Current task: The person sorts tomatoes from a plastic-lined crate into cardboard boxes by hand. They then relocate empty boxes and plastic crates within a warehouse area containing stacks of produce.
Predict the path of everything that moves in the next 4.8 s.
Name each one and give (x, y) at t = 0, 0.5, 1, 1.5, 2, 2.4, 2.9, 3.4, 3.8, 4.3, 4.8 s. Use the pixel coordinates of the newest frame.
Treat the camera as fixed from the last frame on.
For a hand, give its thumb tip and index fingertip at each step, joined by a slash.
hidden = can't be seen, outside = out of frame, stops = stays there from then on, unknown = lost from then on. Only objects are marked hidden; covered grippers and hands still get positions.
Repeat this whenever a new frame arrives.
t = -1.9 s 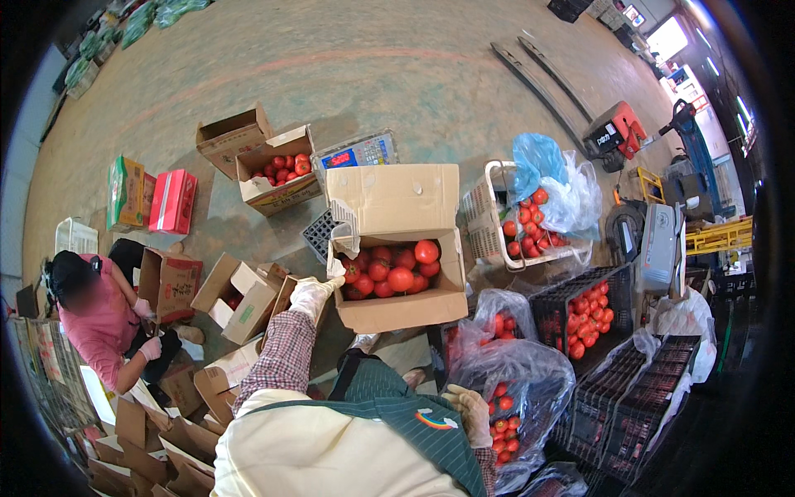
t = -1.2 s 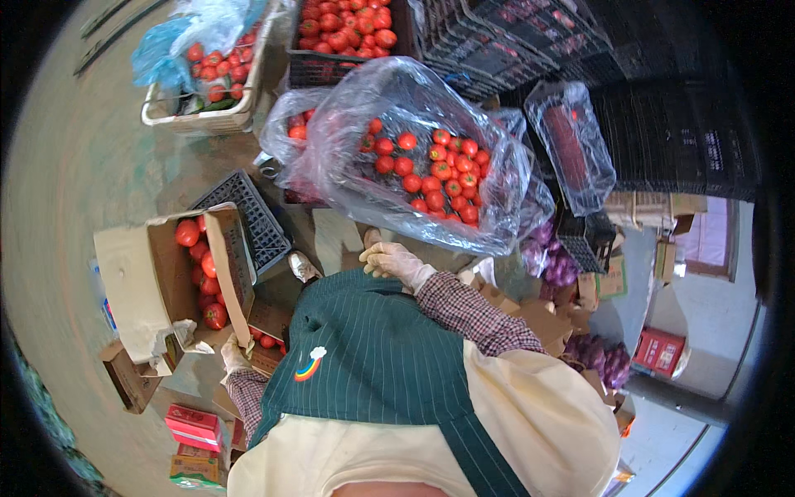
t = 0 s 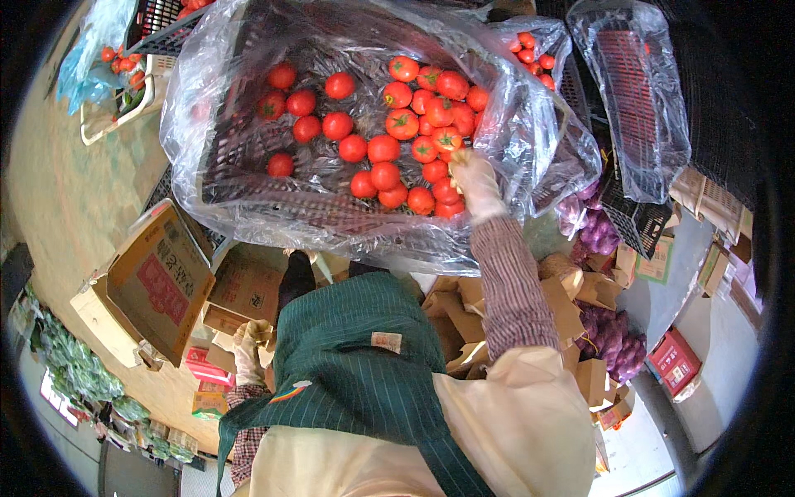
large cardboard box of tomatoes: (147, 286) (147, 286) (147, 286) (147, 286) (147, 286) (147, 286) (147, 286) (147, 286) (143, 285) (149, 263) (147, 301)
red tomato: (385, 175) (383, 167) (408, 178) (410, 136) (387, 192) (202, 384) (130, 379) hidden hidden hidden hidden
left hand: (250, 323)/(261, 326) (275, 345)/(283, 345) (271, 331)/(281, 330) (289, 333)/(295, 329) (291, 328)/(297, 322) (277, 336)/(241, 290) (140, 351)/(136, 336) (202, 362)/(207, 356) (183, 335)/(203, 322) (211, 305)/(213, 303) (204, 332)/(212, 329)
right hand: (455, 161)/(458, 161) (371, 162)/(392, 128) (421, 156)/(404, 157) (403, 133)/(408, 126) (410, 186)/(395, 170) (281, 243)/(256, 265) (187, 353)/(202, 352) (113, 291)/(131, 288) (112, 240)/(124, 214) (137, 212)/(149, 196) (128, 233)/(135, 222)

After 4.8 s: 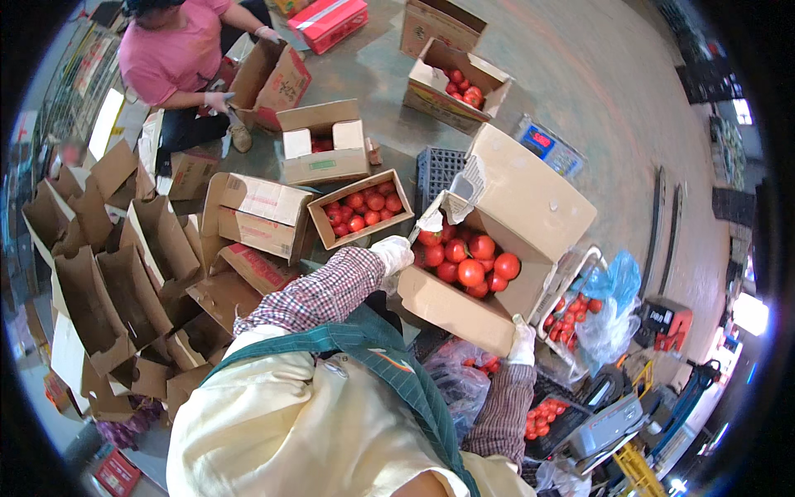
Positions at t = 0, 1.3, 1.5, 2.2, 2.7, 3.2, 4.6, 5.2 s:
large cardboard box of tomatoes: (487, 246) outside stops
left hand: (408, 263)/(400, 263) (250, 178)/(246, 179) (291, 187)/(285, 188) (407, 349)/(414, 344) (383, 449)/(379, 443) (417, 430)/(419, 428) outside/(266, 496) (231, 496)/outside
right hand: (518, 315)/(514, 321) (415, 304)/(401, 308) (399, 384)/(384, 380) (283, 397)/(282, 386) (229, 336)/(234, 329) (251, 444)/(250, 436) (193, 455)/(197, 451) (186, 462)/(184, 461)

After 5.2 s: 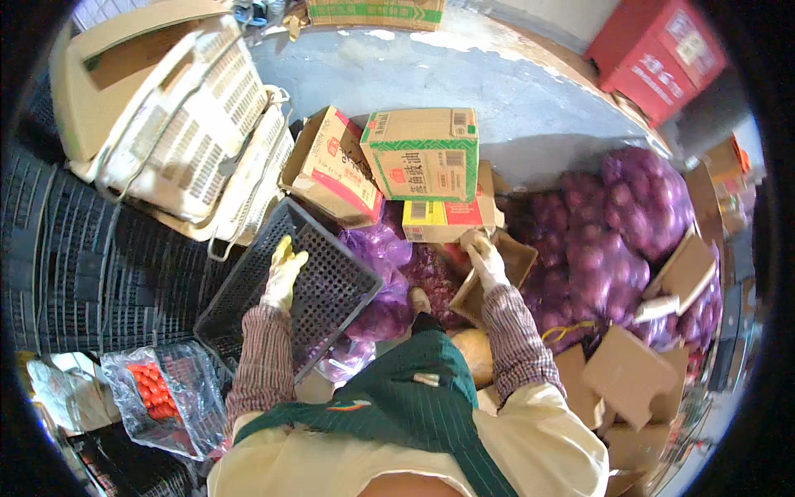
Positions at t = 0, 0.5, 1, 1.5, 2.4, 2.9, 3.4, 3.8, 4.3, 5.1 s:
brown carton with red trim: (333, 168) (339, 161) (391, 185) (392, 183) (116, 432) (121, 438) (121, 438) (121, 438) (121, 438) hidden
brown carton with green trim: (422, 154) (443, 159) (519, 205) (521, 197) (267, 324) (129, 378) (115, 396) (158, 448) stops
yellow and red carton: (450, 214) (450, 214) (450, 214) (450, 214) (450, 214) (450, 214) (450, 214) (450, 214) (450, 214) (399, 245)
left hand: (304, 257)/(287, 240) (321, 183)/(302, 174) (417, 221)/(409, 212) (397, 208)/(391, 201) (141, 460)/(140, 457) (288, 485)/(286, 481) (316, 487)/(315, 483) (313, 463)/(313, 457) (385, 407)/(387, 403) (415, 234)/(397, 209)
right hand: (469, 247)/(475, 235) (489, 185)/(486, 156) (583, 209)/(581, 204) (560, 197)/(568, 197) (320, 303)/(306, 284) (168, 388)/(170, 385) (147, 440)/(137, 419) (386, 364)/(391, 363) (487, 263)/(490, 262) (396, 261)/(403, 252)

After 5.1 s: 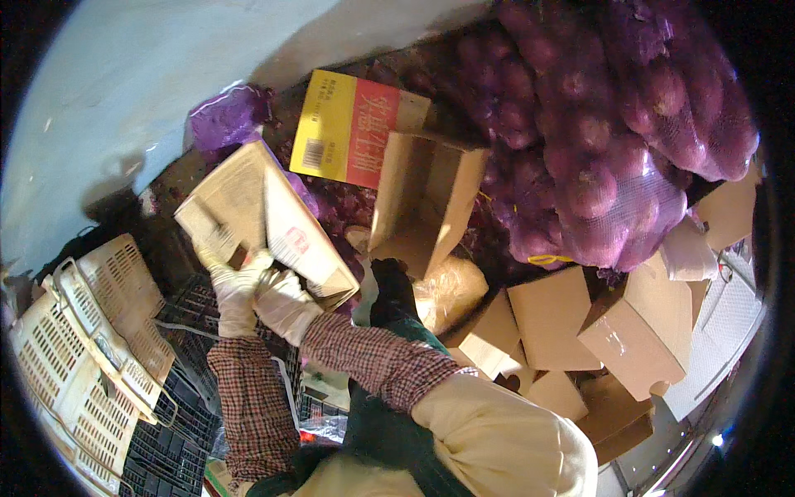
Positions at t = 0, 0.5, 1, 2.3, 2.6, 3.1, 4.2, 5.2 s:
yellow and red carton: (267, 226) (219, 269) (195, 310) (200, 293) (202, 292) (201, 264) (229, 449) (252, 450)
yellow and red carton: (354, 130) (354, 130) (354, 130) (354, 130) (348, 138) (321, 164) (277, 394) (259, 367)
left hand: (254, 255)/(215, 234) (184, 342)/(178, 335) (188, 400)/(185, 395) (198, 362)/(198, 358) (210, 361)/(210, 357) (185, 303)/(179, 301) (235, 460)/(213, 464) (271, 459)/(255, 455)
right hand: (262, 284)/(265, 261) (347, 187)/(347, 184) (389, 149)/(410, 123) (409, 91)/(429, 82) (418, 123)/(437, 120) (376, 152)/(384, 133) (216, 462)/(215, 461) (228, 442)/(221, 440)

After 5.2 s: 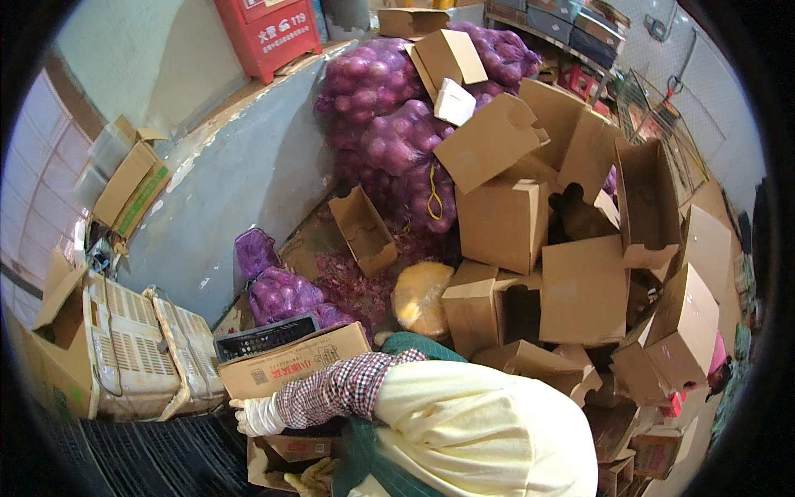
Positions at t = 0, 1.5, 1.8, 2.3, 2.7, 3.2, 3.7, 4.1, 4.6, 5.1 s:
yellow and red carton: (292, 457) (555, 484) (606, 466) (606, 457) (606, 477) outside hidden hidden outside outside
yellow and red carton: (296, 367) (295, 483) outside outside outside outside outside outside stops
left hand: (312, 460)/(294, 459) (635, 494)/outside (657, 468)/(641, 479) (672, 426)/(657, 437) (655, 469)/(645, 475) unknown
right hand: (258, 428)/(251, 426) outside outside outside outside outside outside outside outside unknown

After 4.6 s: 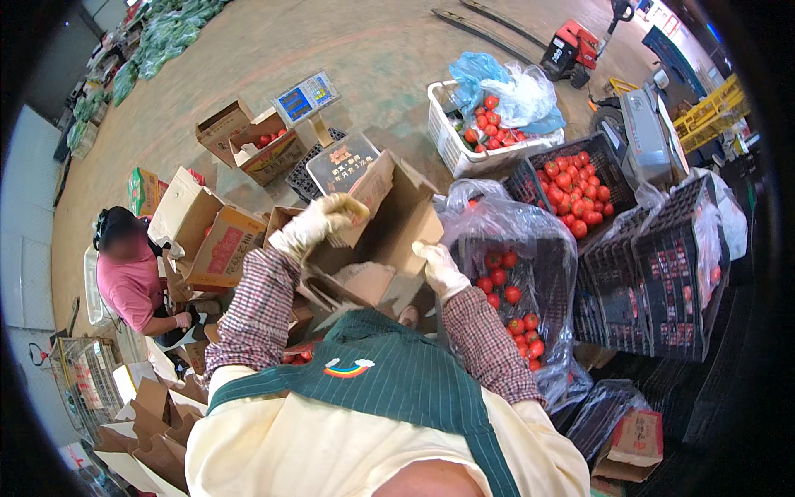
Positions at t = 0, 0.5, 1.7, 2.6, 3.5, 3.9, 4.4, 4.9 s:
yellow and red carton: (366, 236) (357, 154) (345, 158) stops
red tomato: (509, 340) (509, 340) (509, 340) (509, 340) (509, 340) (501, 338) (529, 332) (513, 331)
left hand: (352, 222)/(362, 216) (325, 130)/(327, 139) (463, 264)/(472, 262) (475, 317)/(489, 313) (498, 315)/(496, 334) (495, 322)/(490, 336) (511, 319)/(505, 320) (515, 322)/(504, 338)
right hand: (416, 248)/(416, 254) (368, 165)/(367, 174) (521, 375)/(514, 368) (500, 338)/(491, 335) (510, 355)/(528, 364) (486, 344)/(503, 330) (536, 341)/(518, 323) (520, 352)/(525, 359)

